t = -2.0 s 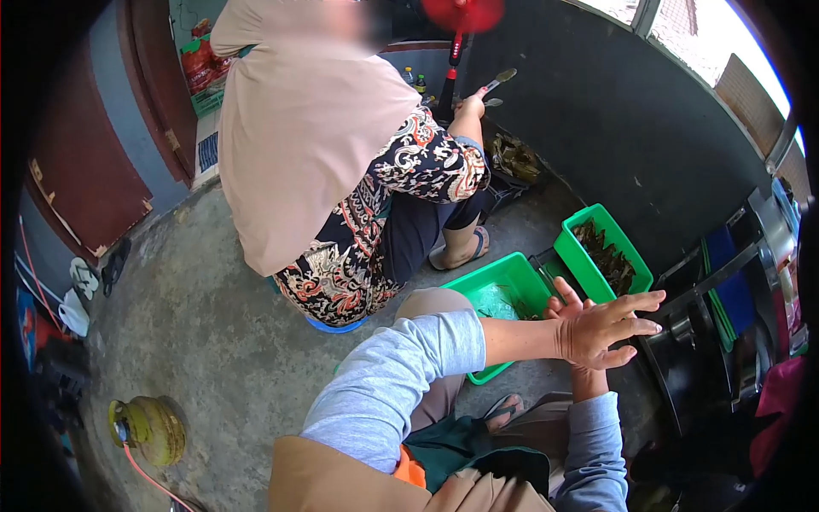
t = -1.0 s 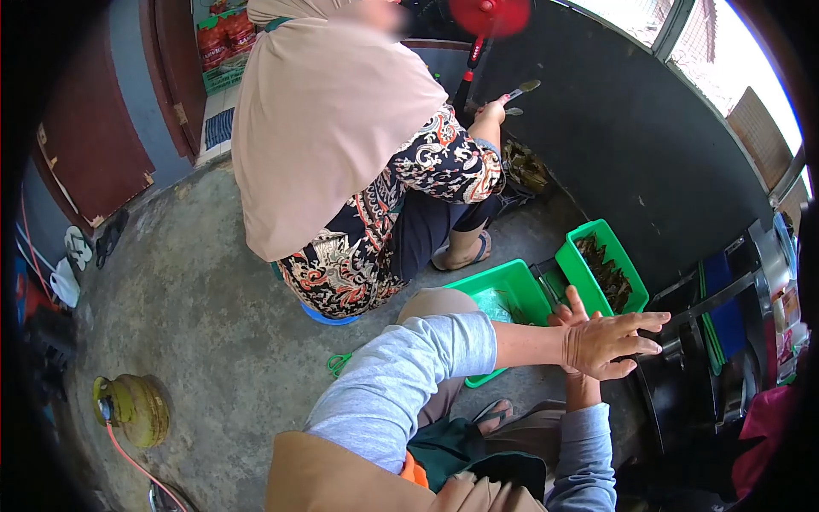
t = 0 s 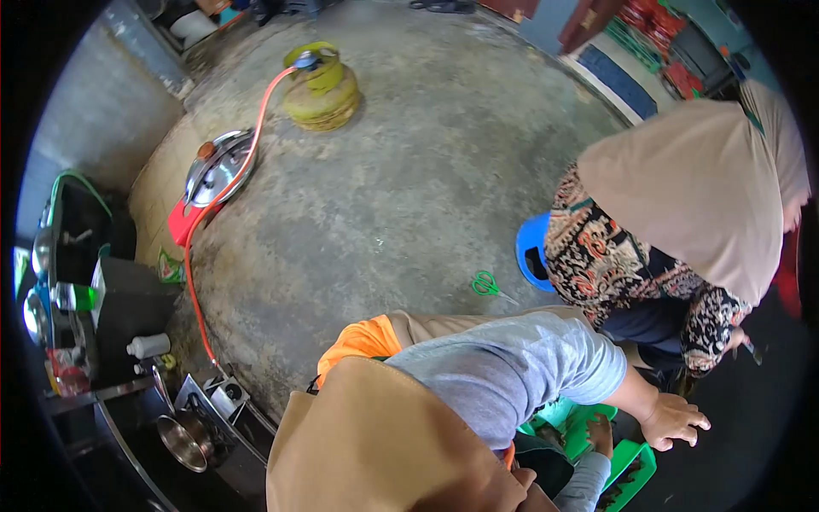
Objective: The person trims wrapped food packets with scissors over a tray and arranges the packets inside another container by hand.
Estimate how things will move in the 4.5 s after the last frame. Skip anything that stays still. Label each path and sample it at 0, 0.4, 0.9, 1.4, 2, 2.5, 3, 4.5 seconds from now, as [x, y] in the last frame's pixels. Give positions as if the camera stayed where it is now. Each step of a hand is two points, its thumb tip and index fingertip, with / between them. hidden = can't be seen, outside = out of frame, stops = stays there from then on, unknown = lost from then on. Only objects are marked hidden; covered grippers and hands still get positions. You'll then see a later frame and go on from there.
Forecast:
left hand: [666, 448]/[687, 445] [625, 340]/[651, 327] [627, 363]/[658, 340] [601, 454]/[631, 455] [580, 486]/[600, 492] [583, 482]/[601, 488] [595, 477]/[612, 479] [590, 473]/[601, 476]
right hand: [587, 424]/[594, 415] [570, 417]/[571, 410] [567, 440]/[566, 433] [552, 478]/[553, 472] [530, 507]/[529, 503] stops

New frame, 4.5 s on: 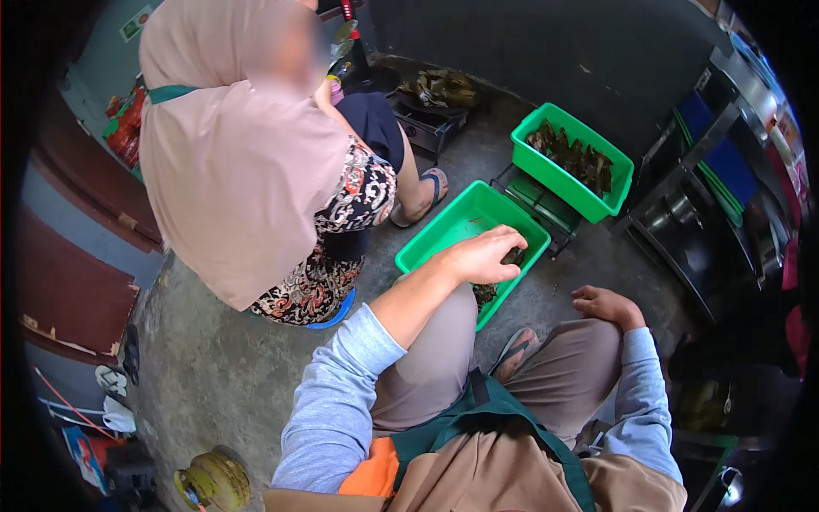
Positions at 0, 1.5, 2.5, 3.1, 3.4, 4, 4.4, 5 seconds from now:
green-handled scissors: [332, 349] [332, 349] [332, 349] [332, 349] [372, 339] [428, 302] [509, 245] [658, 249]
left hand: [513, 271]/[522, 244] [390, 254]/[395, 244] [518, 353]/[528, 335] [372, 313]/[374, 308] [369, 347]/[358, 340] [387, 338]/[380, 335] [515, 262]/[507, 249] [648, 251]/[639, 242]
right hand: [575, 304]/[575, 294] [463, 372]/[460, 365] [477, 382]/[470, 373] [494, 323]/[487, 315] [511, 326]/[502, 314] [552, 326]/[551, 317] [576, 294]/[578, 287] [636, 263]/[636, 253]

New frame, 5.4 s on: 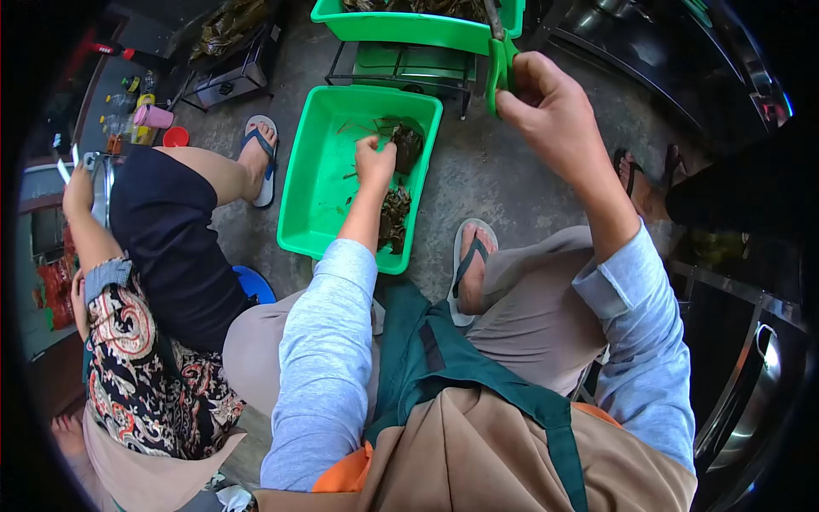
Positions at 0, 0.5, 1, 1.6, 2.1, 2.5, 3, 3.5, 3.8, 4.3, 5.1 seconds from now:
green-handled scissors: [499, 51] [418, 136] [438, 217] [388, 439] [341, 458] [356, 434] [348, 427] [325, 399] [331, 392] [338, 391] [328, 388]
banana-leaf food packet: [406, 145] [396, 155] [389, 160] [291, 403] [274, 426] [280, 406] [294, 388] [281, 366] [284, 361] [292, 362] [296, 360]
left hand: [391, 145]/[370, 140] [389, 158]/[377, 156] [381, 160]/[373, 149] [267, 394]/[268, 376] [251, 416]/[248, 403] [262, 397]/[263, 382] [284, 384]/[285, 367] [271, 363]/[273, 344] [273, 357]/[276, 338] [278, 358]/[284, 339] [283, 358]/[287, 343]
right hand: [494, 90]/[504, 74] [440, 174]/[455, 148] [458, 230]/[474, 199] [414, 388]/[427, 356] [376, 429]/[386, 389] [400, 424]/[404, 370] [392, 425]/[410, 364] [374, 406]/[398, 341] [379, 392]/[398, 339] [386, 387]/[402, 339] [378, 381]/[392, 337]

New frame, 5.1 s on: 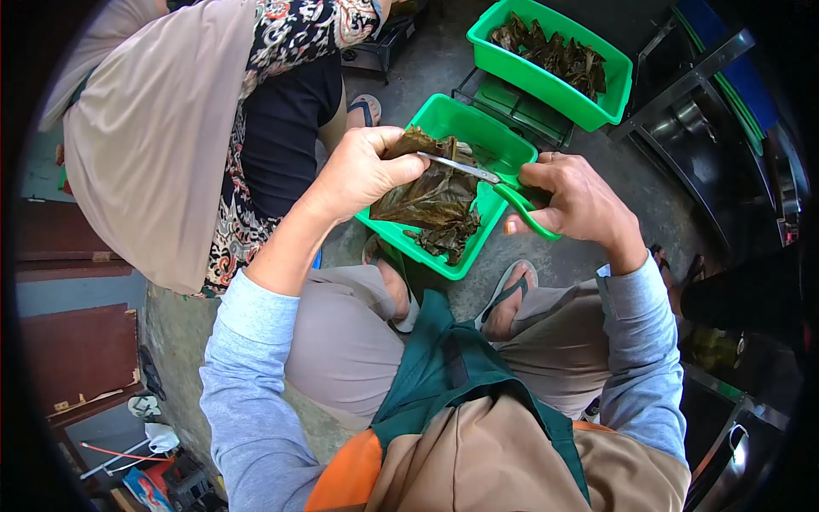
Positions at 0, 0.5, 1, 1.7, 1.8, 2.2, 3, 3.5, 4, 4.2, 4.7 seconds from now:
green-handled scissors: [496, 180] [494, 177] [491, 174] [493, 167] [488, 168] [489, 164] [484, 164] [487, 163] [486, 164] [487, 165] [488, 173]
banana-leaf food packet: [425, 180] [428, 180] [430, 180] [435, 177] [437, 179] [437, 176] [441, 179] [441, 182] [442, 188] [443, 191] [444, 199]
left hand: [423, 163]/[431, 158] [428, 165]/[436, 153] [429, 165]/[436, 156] [436, 163]/[442, 153] [440, 165]/[446, 155] [442, 165]/[447, 155] [447, 169]/[453, 157] [449, 168]/[455, 156] [453, 174]/[459, 162] [453, 176]/[461, 161] [452, 185]/[460, 169]
right hand: [510, 233]/[542, 194] [505, 230]/[538, 191] [505, 223]/[538, 187] [503, 218]/[536, 180] [500, 218]/[533, 179] [501, 213]/[532, 176] [503, 210]/[531, 173] [503, 206]/[531, 171] [506, 208]/[532, 171] [507, 210]/[534, 173] [508, 219]/[536, 180]

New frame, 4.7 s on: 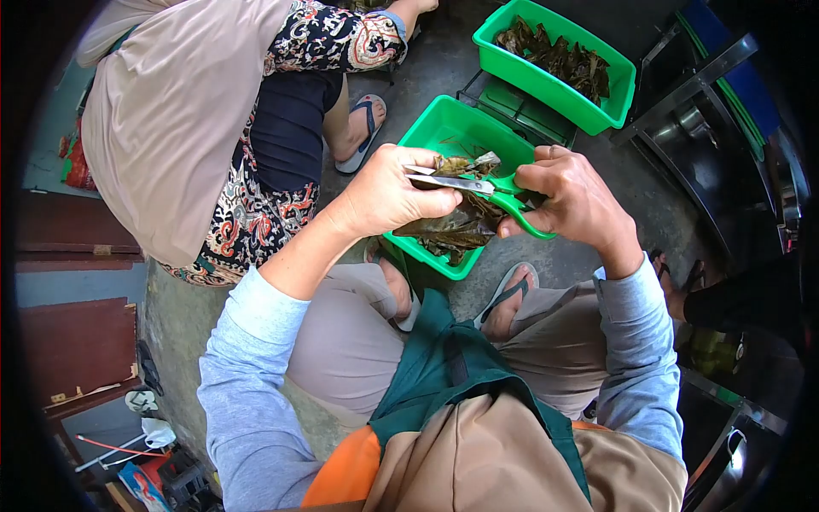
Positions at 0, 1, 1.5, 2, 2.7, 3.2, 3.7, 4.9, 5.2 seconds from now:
green-handled scissors: [491, 188] [499, 192] [562, 143] [518, 163] [569, 153] [569, 150] [570, 179] [497, 233] [495, 243]
banana-leaf food packet: [447, 214] [449, 212] [445, 192] [469, 199] [507, 190] [530, 181] [541, 210] [498, 234] [499, 248]
left hand: [455, 201]/[463, 183] [457, 204]/[460, 193] [438, 176]/[439, 170] [475, 190]/[476, 180] [523, 171]/[525, 156] [532, 172]/[536, 153] [544, 200]/[551, 177] [495, 224]/[500, 179] [497, 234]/[509, 203]
right hand: [509, 235]/[539, 197] [511, 236]/[545, 200] [529, 189]/[537, 160] [505, 202]/[527, 187] [548, 184]/[567, 175] [555, 175]/[571, 168] [555, 193]/[576, 189] [513, 231]/[528, 218] [517, 237]/[531, 228]

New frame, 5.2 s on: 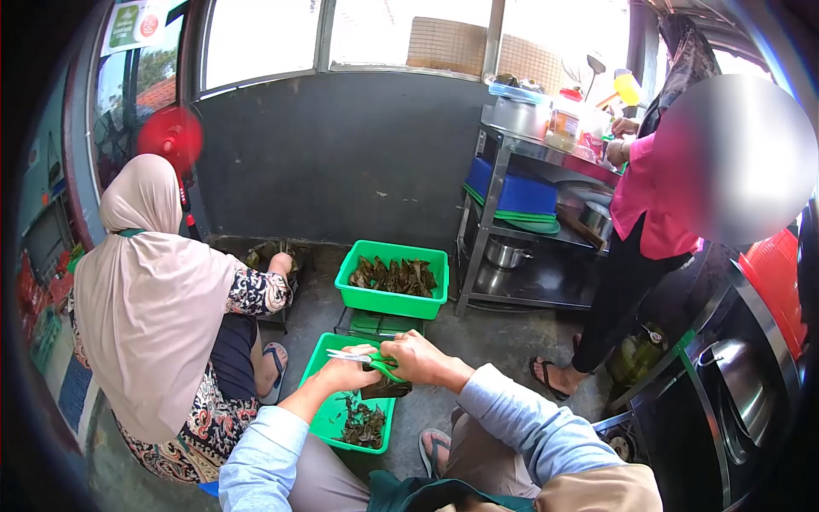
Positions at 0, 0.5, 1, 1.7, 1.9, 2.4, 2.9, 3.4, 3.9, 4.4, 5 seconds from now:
green-handled scissors: [370, 360] [369, 364] [374, 357] [390, 330] [397, 347] [385, 364] [366, 380] stops
banana-leaf food packet: [384, 383] [383, 386] [386, 377] [340, 348] [330, 342] [348, 329] [355, 331] [360, 328] [352, 330] [346, 340] [348, 332]
left hand: [379, 374]/[379, 358] [379, 377]/[377, 365] [380, 372]/[375, 357] [331, 342]/[330, 338] [320, 336]/[319, 334] [337, 323]/[337, 319] [345, 328]/[345, 322] [350, 326]/[350, 321] [342, 326]/[341, 322] [335, 336]/[334, 333] [338, 329]/[337, 326]
right hand: [387, 368]/[391, 360] [386, 372]/[389, 361] [391, 367]/[393, 357] [398, 355]/[405, 342] [411, 361]/[419, 352] [392, 367]/[389, 365] [372, 382]/[371, 386] [375, 350]/[373, 349] [377, 331]/[376, 328] [373, 308]/[375, 306] [405, 299]/[405, 300]

